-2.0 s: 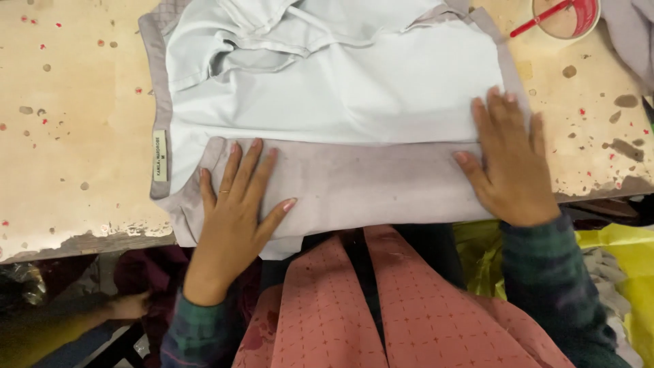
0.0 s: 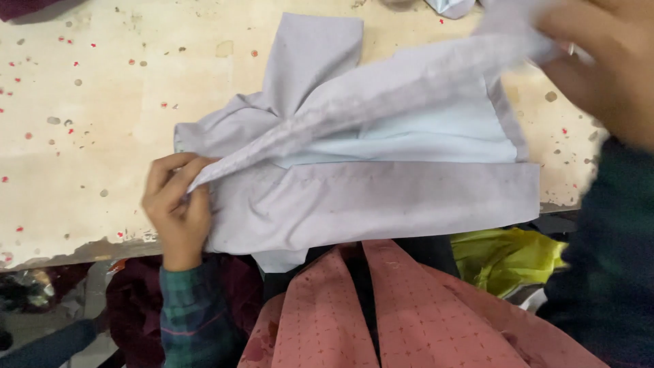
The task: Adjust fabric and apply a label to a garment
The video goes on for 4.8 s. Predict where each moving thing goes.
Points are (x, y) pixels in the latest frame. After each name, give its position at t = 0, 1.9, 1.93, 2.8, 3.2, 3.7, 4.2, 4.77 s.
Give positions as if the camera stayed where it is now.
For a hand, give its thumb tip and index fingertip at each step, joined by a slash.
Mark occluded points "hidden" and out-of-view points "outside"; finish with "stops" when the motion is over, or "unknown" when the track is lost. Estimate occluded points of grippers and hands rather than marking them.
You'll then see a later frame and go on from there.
lavender short-sleeved shirt: (353, 153) (365, 138) (366, 138) (401, 145) (414, 137) (399, 131) stops
left hand: (201, 176)/(215, 160) (293, 160)/(269, 116) (293, 161)/(269, 116) (288, 200)/(286, 178) (293, 175)/(277, 157) (264, 181)/(258, 187) (268, 168)/(260, 178) (267, 170)/(257, 177)

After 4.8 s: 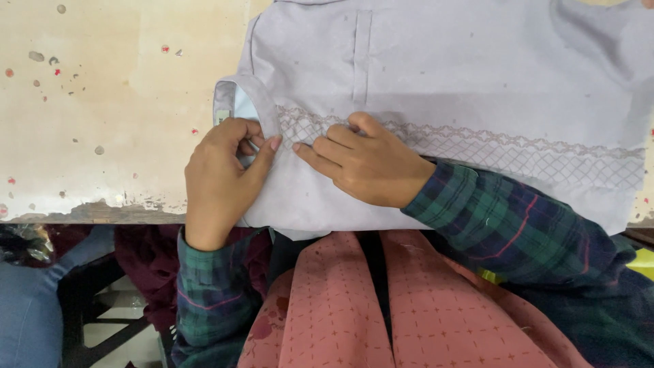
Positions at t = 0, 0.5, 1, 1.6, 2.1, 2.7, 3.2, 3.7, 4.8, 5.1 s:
lavender short-sleeved shirt: (439, 110) (435, 113) (450, 111) (454, 109) (408, 95) (407, 85) (390, 89) (412, 109) (401, 72) (408, 82)
left hand: (275, 138)/(262, 145) (274, 137)/(263, 140) (278, 127)/(263, 133) (284, 125)/(271, 126) (259, 31)/(241, 36) (354, 146)/(365, 95) (311, 166)/(232, 87) (348, 147)/(302, 81) (390, 163)/(379, 87) (384, 160)/(370, 93)
right hand: (332, 155)/(297, 149) (550, 158)/(562, 109) (651, 158)/(653, 160) (634, 168)/outside (564, 69)/(585, 18) (567, 32)/outside (561, 38)/outside (520, 199)/(550, 136) outside outside

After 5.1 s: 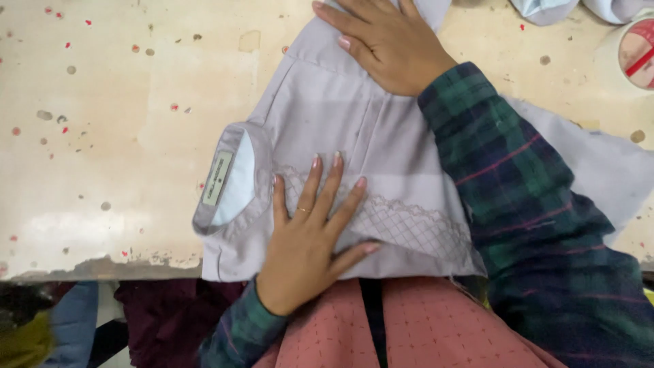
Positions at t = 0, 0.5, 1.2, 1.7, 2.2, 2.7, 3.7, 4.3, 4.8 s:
lavender short-sleeved shirt: (404, 169) (395, 185) (396, 196) (393, 187) (388, 186) (388, 190) (365, 247) (425, 74) (419, 135)
left hand: (380, 247)/(365, 182) (214, 281)/(199, 285) (353, 106)/(364, 60) (346, 80)/(332, 87) (340, 74)/(320, 83) (332, 65)/(308, 70) (208, 354)/(215, 356) (103, 179)/(108, 135) (442, 251)/(431, 181)
right hand: (342, 39)/(317, 5) (352, 44)/(348, 25) (390, 135)/(373, 86) (383, 168)/(364, 118) (389, 168)/(367, 121) (389, 173)/(365, 125) (365, 135)/(368, 126) outside (437, 257)/(446, 191)

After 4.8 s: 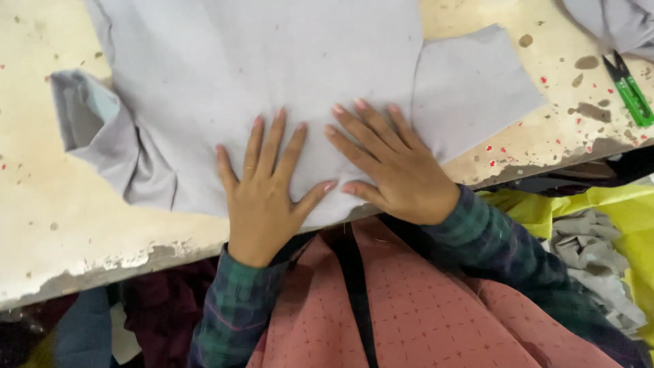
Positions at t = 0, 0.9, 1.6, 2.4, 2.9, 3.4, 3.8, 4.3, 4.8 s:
lavender short-sleeved shirt: (281, 87) (281, 112) (311, 127) (306, 133) (297, 130) (296, 88) (297, 87) (292, 88) (291, 86)
left hand: (336, 182)/(304, 123) (412, 177)/(399, 117) (271, 165)/(257, 121) (227, 163)/(207, 125) (217, 218)/(216, 184) (186, 134)/(193, 139) stops
right hand: (339, 190)/(327, 130) (406, 141)/(417, 76) (396, 141)/(423, 64) (402, 129)/(422, 61) (391, 200)/(379, 159) (387, 111)/(390, 117) (386, 109)/(388, 115) stops

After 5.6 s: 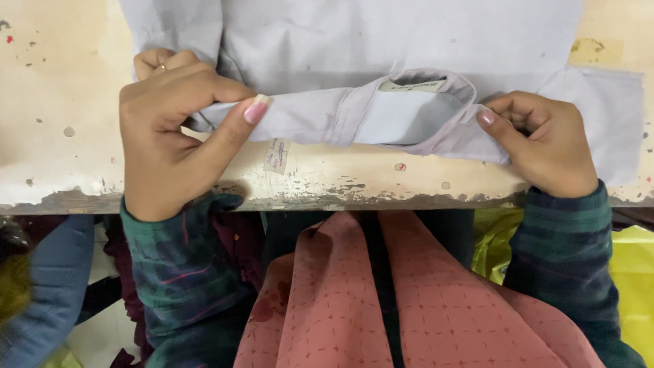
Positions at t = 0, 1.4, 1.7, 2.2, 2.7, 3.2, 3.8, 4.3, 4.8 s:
lavender short-sleeved shirt: (388, 61) (373, 63) (372, 62) (378, 65) (385, 65) (385, 64) (385, 65) (392, 67) (391, 67)
left hand: (262, 95)/(255, 119) (270, 95)/(274, 108) (266, 92)/(271, 107) (338, 110)/(330, 84) (379, 107)/(363, 122) (376, 109)/(362, 127) (380, 105)/(368, 125) (392, 131)/(358, 136) (384, 114)/(349, 129)
right hand: (482, 112)/(478, 120) (381, 111)/(382, 108) (391, 110)/(386, 110) (389, 109)/(382, 109) (392, 114)/(392, 117) (402, 112)/(388, 118) (386, 135)/(385, 115) (393, 105)/(387, 99) (392, 122)/(379, 96)

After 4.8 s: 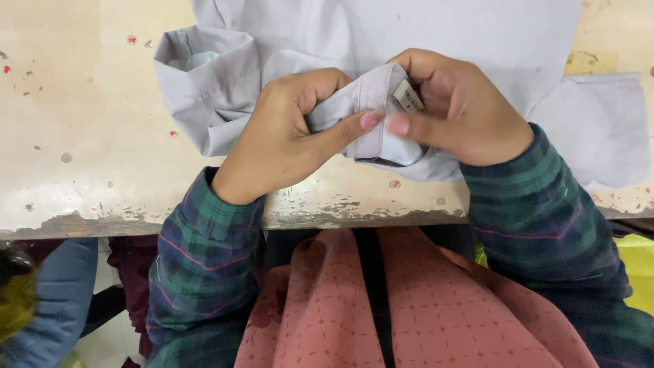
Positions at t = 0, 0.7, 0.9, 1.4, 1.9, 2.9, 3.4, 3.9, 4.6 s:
lavender short-sleeved shirt: (383, 66) (410, 10) (415, 66) (416, 41) (313, 2) (297, 13) stops
white tape roll with red core: hidden outside outside outside outside (430, 17) (430, 19) (422, 21) (441, 33)
red pen: hidden outside outside outside (638, 10) outside stops
left hand: (378, 113)/(344, 130) (350, 104)/(351, 100) (354, 191)/(366, 172) (395, 134)/(369, 71) (451, 75)/outside (475, 74)/outside (435, 47)/outside (437, 18)/outside (463, 89)/outside
right hand: (386, 121)/(374, 96) (502, 178)/(497, 128) (565, 217)/(518, 210) outside (640, 47)/(650, 38) (466, 28)/outside (483, 28)/outside (474, 32)/outside outside

